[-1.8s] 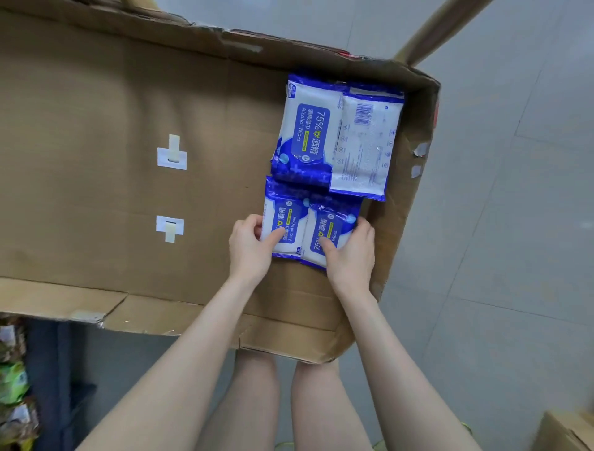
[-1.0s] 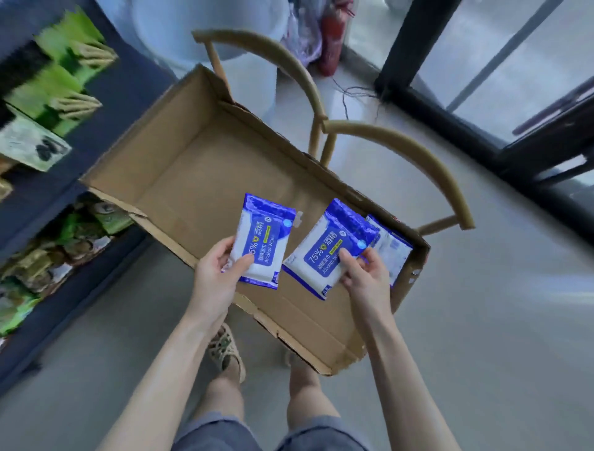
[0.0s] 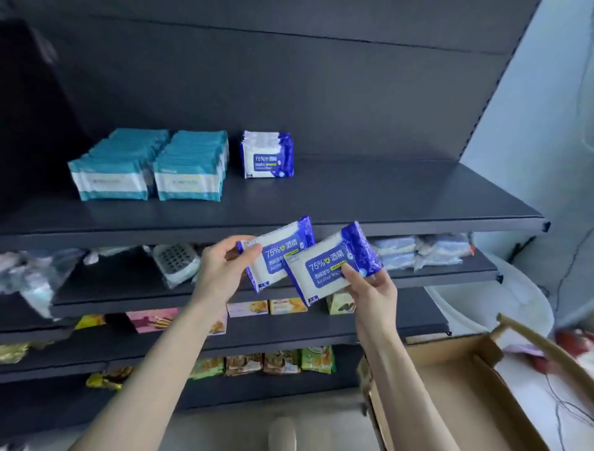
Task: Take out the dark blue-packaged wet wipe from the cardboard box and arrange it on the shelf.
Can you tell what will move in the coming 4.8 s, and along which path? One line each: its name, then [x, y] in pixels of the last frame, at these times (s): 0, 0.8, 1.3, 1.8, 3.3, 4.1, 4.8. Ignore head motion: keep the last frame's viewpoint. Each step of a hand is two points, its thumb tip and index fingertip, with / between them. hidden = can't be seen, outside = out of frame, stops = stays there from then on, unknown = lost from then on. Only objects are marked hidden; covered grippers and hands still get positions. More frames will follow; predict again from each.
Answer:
blue and white alcohol wipe pack: [277, 254] [264, 155] [267, 150] hidden hidden hidden hidden
blue and white alcohol wipe pack: [332, 263] [287, 163] [273, 167] [266, 165] stops
left hand: [259, 247]/[261, 242] [251, 147]/[252, 143] [256, 159]/[254, 147] [254, 153]/[254, 141] [313, 326]/[318, 308] outside outside
right hand: [342, 267]/[348, 260] [291, 166]/[300, 161] [275, 168]/[292, 164] [270, 166]/[282, 136] [355, 343]/[362, 331] outside outside

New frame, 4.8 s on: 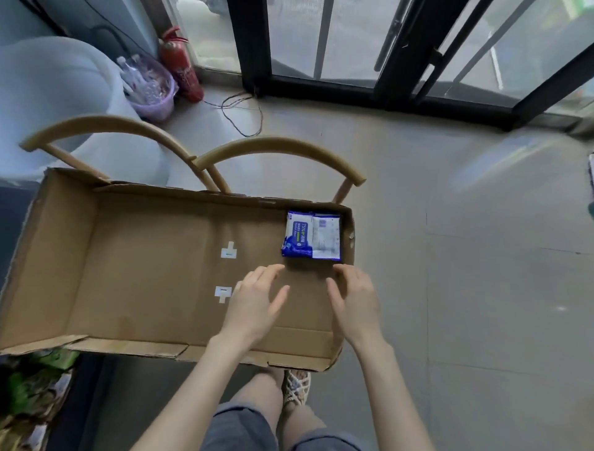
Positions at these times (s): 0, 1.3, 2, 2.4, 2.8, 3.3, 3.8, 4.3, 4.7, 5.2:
blue and white alcohol wipe pack: [298, 234] [300, 232] [239, 273] outside outside hidden hidden hidden hidden hidden
blue and white alcohol wipe pack: [326, 237] [327, 237] [278, 257] [58, 424] outside hidden hidden hidden hidden hidden
left hand: [287, 282]/[284, 263] [301, 228]/[289, 226] [231, 265]/[232, 264] outside/[2, 448] outside unknown
right hand: [329, 275]/[332, 262] [320, 233]/[335, 227] [279, 240]/[272, 238] [26, 422]/[47, 383] outside unknown

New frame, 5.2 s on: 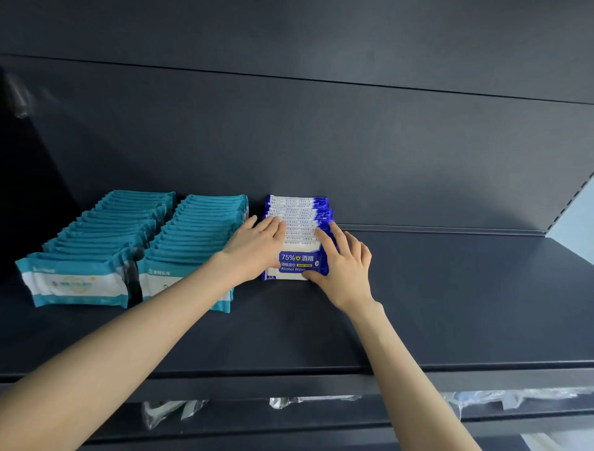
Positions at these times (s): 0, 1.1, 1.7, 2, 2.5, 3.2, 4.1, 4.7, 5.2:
left hand: [284, 258]/[285, 212] [355, 424]/[348, 372] unknown
right hand: [304, 268]/[320, 227] [431, 429]/[435, 399] unknown

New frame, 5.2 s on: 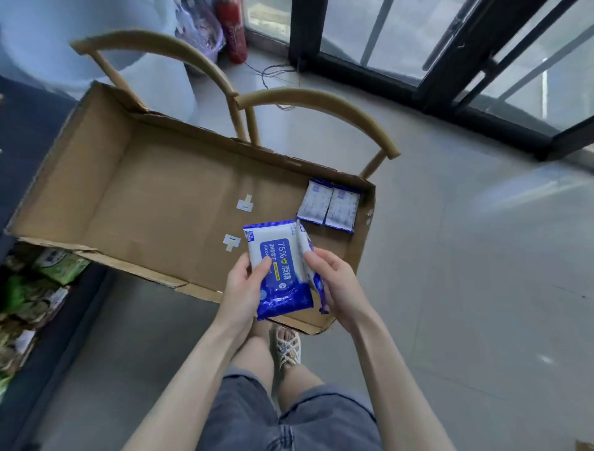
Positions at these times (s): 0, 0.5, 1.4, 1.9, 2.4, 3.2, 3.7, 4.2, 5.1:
blue and white alcohol wipe pack: [278, 268] [79, 288] hidden hidden hidden hidden hidden hidden hidden
blue and white alcohol wipe pack: [312, 265] [158, 248] hidden hidden hidden hidden hidden hidden hidden
left hand: [270, 256]/[273, 250] [46, 278]/[27, 263] unknown
right hand: [300, 252]/[301, 251] [118, 238]/[148, 174] unknown

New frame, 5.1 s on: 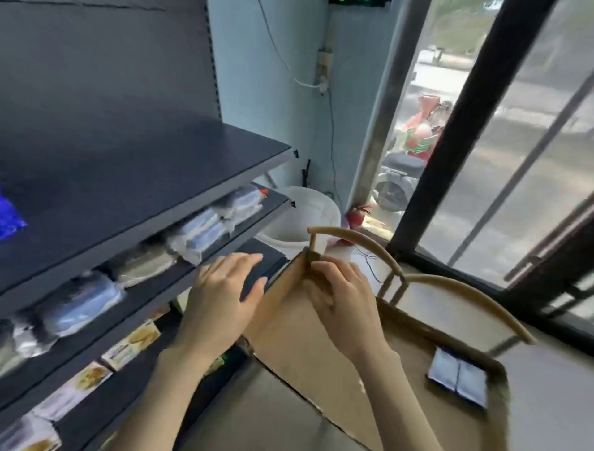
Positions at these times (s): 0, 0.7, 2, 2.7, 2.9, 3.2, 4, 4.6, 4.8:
blue and white alcohol wipe pack: [445, 369] [445, 369] [445, 372] [449, 368] [460, 369] [461, 370] [263, 358] [9, 271] outside
blue and white alcohol wipe pack: [471, 383] [471, 383] [473, 384] [474, 379] [480, 376] [477, 372] [299, 337] [102, 249] [44, 222]
left hand: [265, 276]/[262, 259] [480, 373]/[477, 351] [450, 369]/[434, 358] [456, 365]/[454, 361] [467, 362]/[463, 358] [463, 356]/[464, 354] [268, 344]/[259, 342] [32, 284]/outside outside
right hand: [307, 285]/[308, 266] [514, 407]/[519, 394] [473, 382]/[486, 381] [476, 373]/[478, 369] [485, 368]/[479, 363] [488, 359]/[471, 357] [287, 348]/[298, 320] [103, 238]/[105, 237] [39, 213]/[40, 210]

